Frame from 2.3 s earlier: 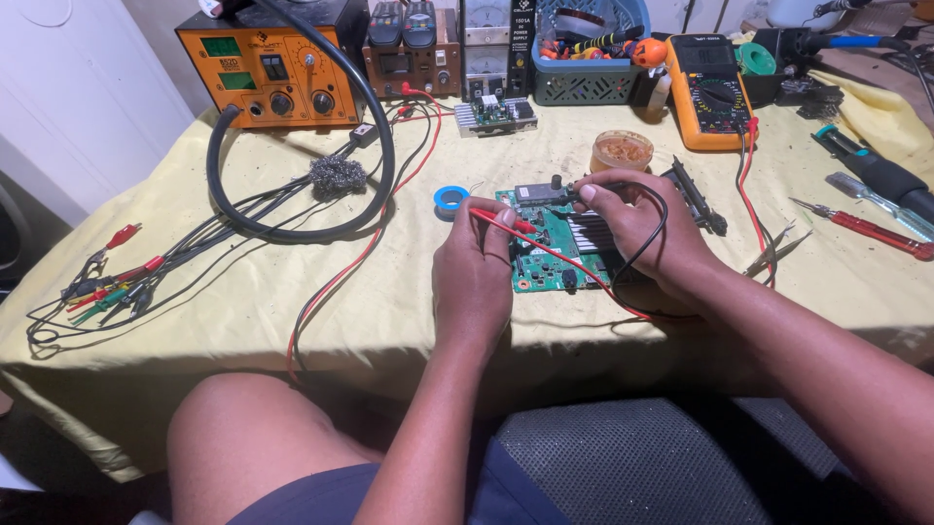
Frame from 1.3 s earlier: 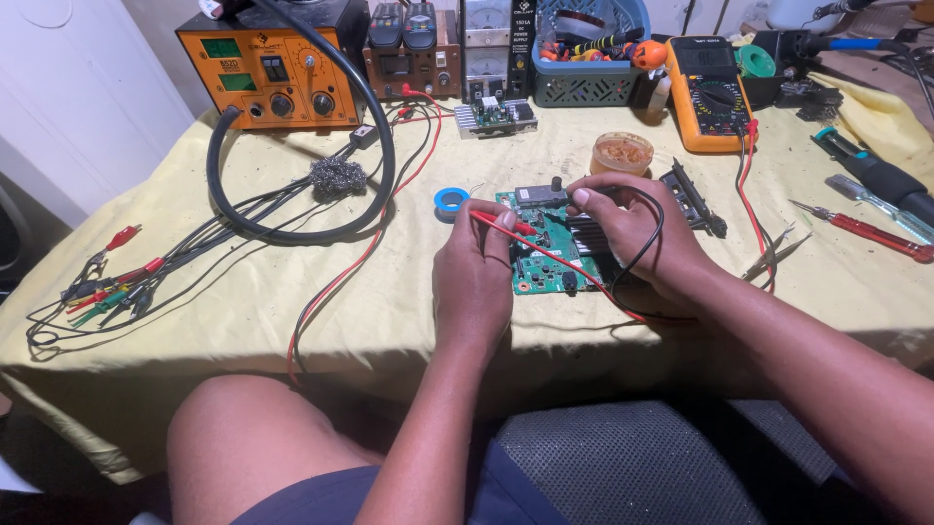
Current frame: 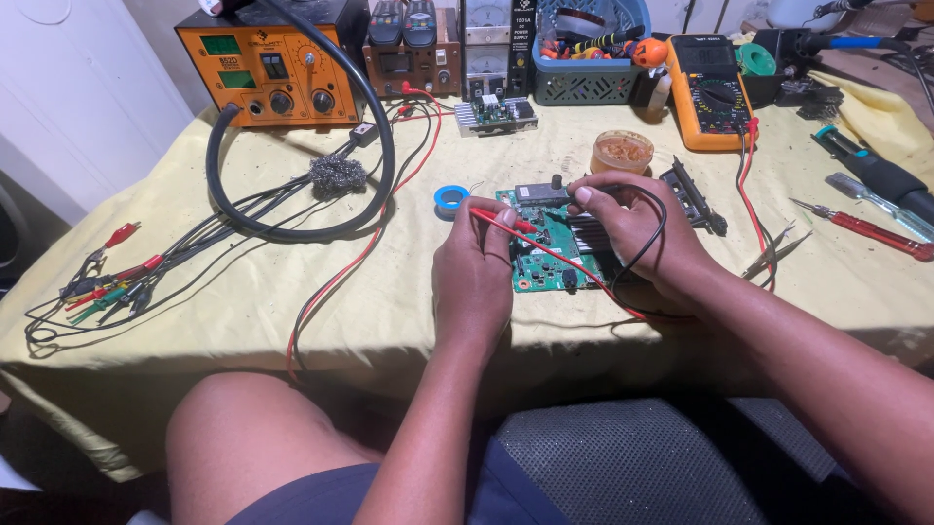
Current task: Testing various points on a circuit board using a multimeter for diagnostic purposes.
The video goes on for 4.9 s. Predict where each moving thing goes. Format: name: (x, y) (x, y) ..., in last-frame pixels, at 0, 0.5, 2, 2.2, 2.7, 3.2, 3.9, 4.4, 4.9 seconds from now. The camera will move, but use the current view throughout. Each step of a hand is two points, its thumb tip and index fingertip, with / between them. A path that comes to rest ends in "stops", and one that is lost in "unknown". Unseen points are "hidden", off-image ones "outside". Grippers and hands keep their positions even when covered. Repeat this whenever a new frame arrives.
black multimeter probe: (576, 197) (576, 198) (610, 238) stops
right hand: (583, 191)/(568, 190) (581, 191)/(568, 189) (617, 218)/(600, 226) (612, 226)/(601, 229) (612, 228)/(600, 232) (605, 227)/(595, 233) (627, 219)/(611, 229) (625, 219)/(609, 232) (621, 225)/(607, 235)

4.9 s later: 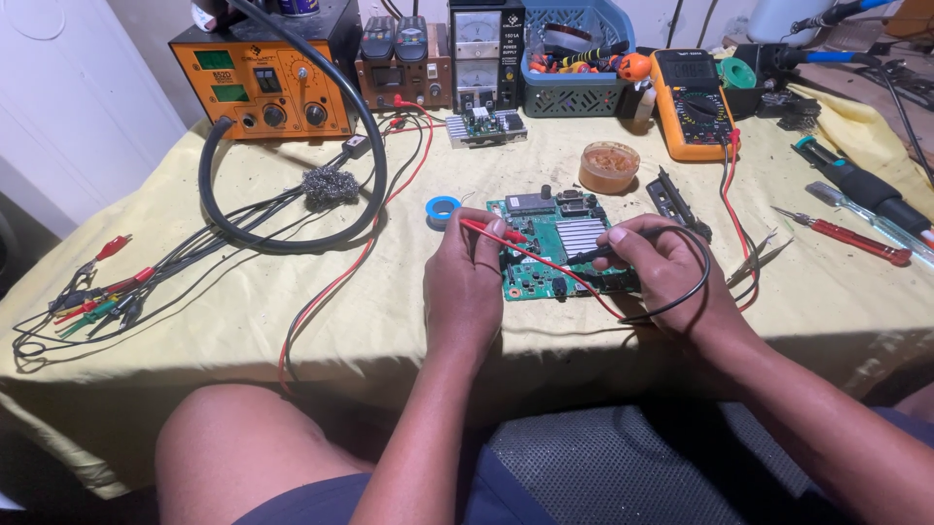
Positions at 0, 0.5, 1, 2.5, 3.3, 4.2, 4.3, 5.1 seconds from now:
black multimeter probe: (600, 252) (603, 253) (616, 237) (659, 235) (653, 228) stops
left hand: (493, 221)/(506, 230) (494, 221)/(507, 230) (494, 220)/(509, 231) (494, 223)/(502, 234) (495, 225)/(500, 235) (495, 211)/(507, 238) (500, 214)/(511, 235) (494, 224)/(501, 249)
right hand: (606, 234)/(594, 245) (606, 238)/(593, 247) (628, 222)/(611, 231) (666, 209)/(653, 234) (661, 206)/(653, 232) stops

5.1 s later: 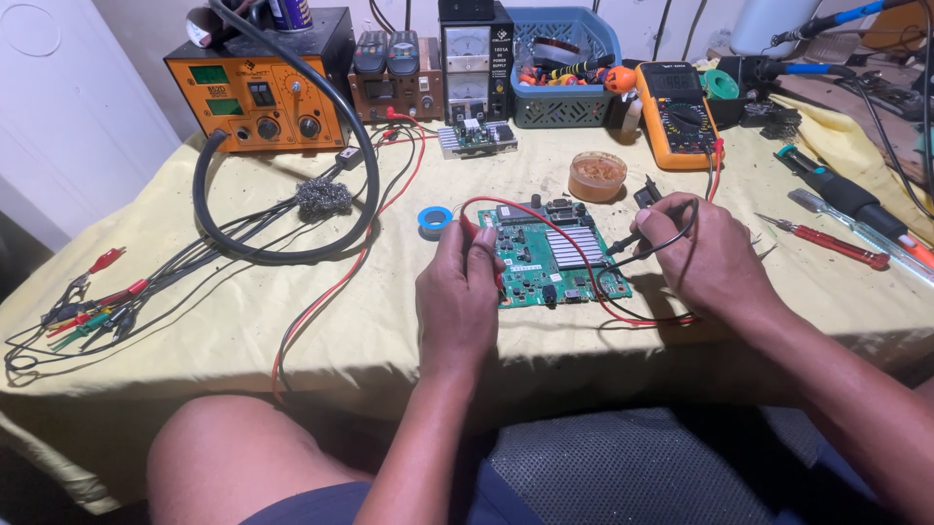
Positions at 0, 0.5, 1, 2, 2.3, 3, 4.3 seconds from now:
black multimeter probe: (638, 236) (632, 221) (593, 256) stops
right hand: (642, 211)/(639, 235) (637, 200)/(628, 220) (595, 241)/(586, 247) (596, 247)/(588, 258) (597, 247)/(588, 258) (591, 250)/(579, 257) (593, 250)/(586, 253)

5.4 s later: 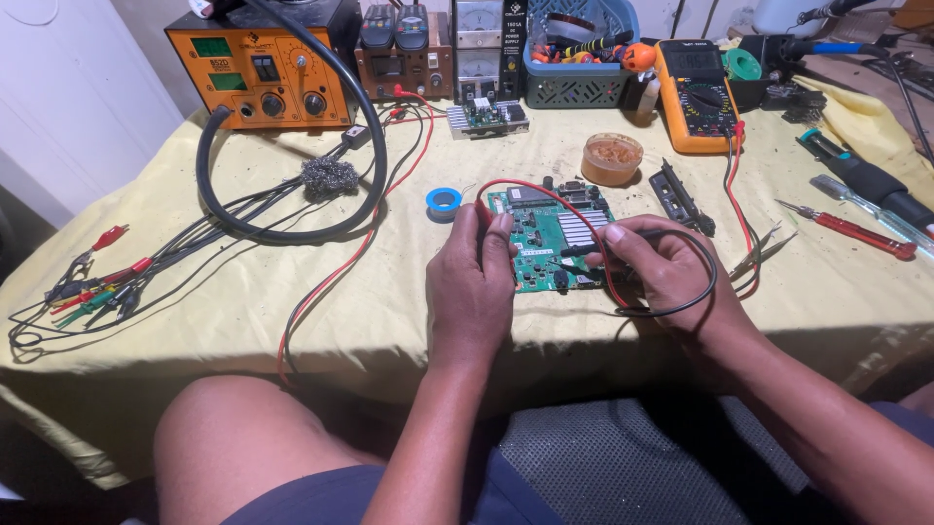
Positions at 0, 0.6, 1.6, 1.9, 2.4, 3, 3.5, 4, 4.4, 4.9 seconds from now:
black multimeter probe: (598, 246) (595, 249) (575, 226) (573, 227) (609, 212) (583, 201) stops
right hand: (603, 238)/(591, 240) (596, 238)/(587, 242) (575, 219)/(562, 210) (578, 218)/(565, 211) (618, 199)/(606, 196) (585, 195)/(569, 188) stops

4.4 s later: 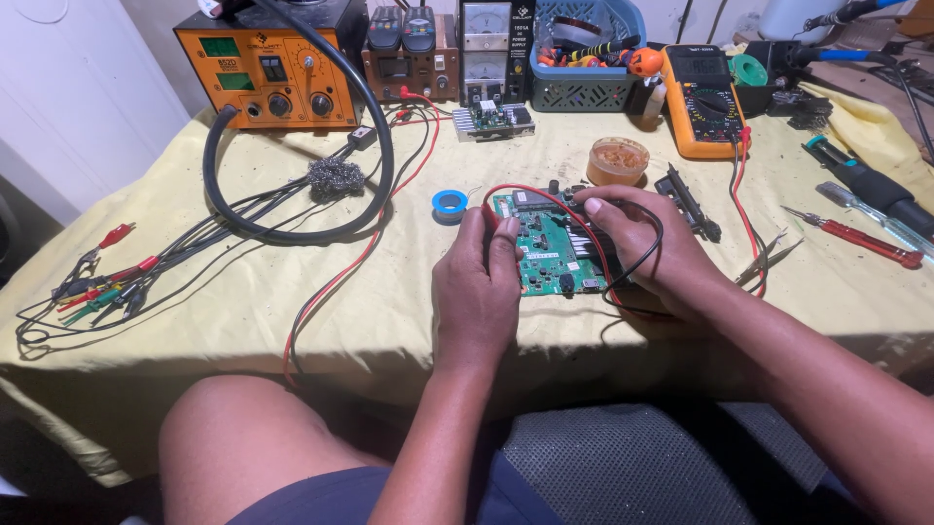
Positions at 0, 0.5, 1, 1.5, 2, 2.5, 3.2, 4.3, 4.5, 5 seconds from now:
black multimeter probe: (585, 206) (583, 206) (582, 206) (589, 198) (648, 189) (670, 216) (690, 247) (688, 260) stops
right hand: (590, 204)/(574, 196) (587, 205)/(571, 196) (588, 206)/(570, 196) (592, 193)/(573, 185) (662, 175)/(639, 178) (676, 203)/(668, 207) (694, 217)/(687, 240) (697, 228)/(684, 254) (693, 228)/(678, 248) (694, 227)/(674, 247)

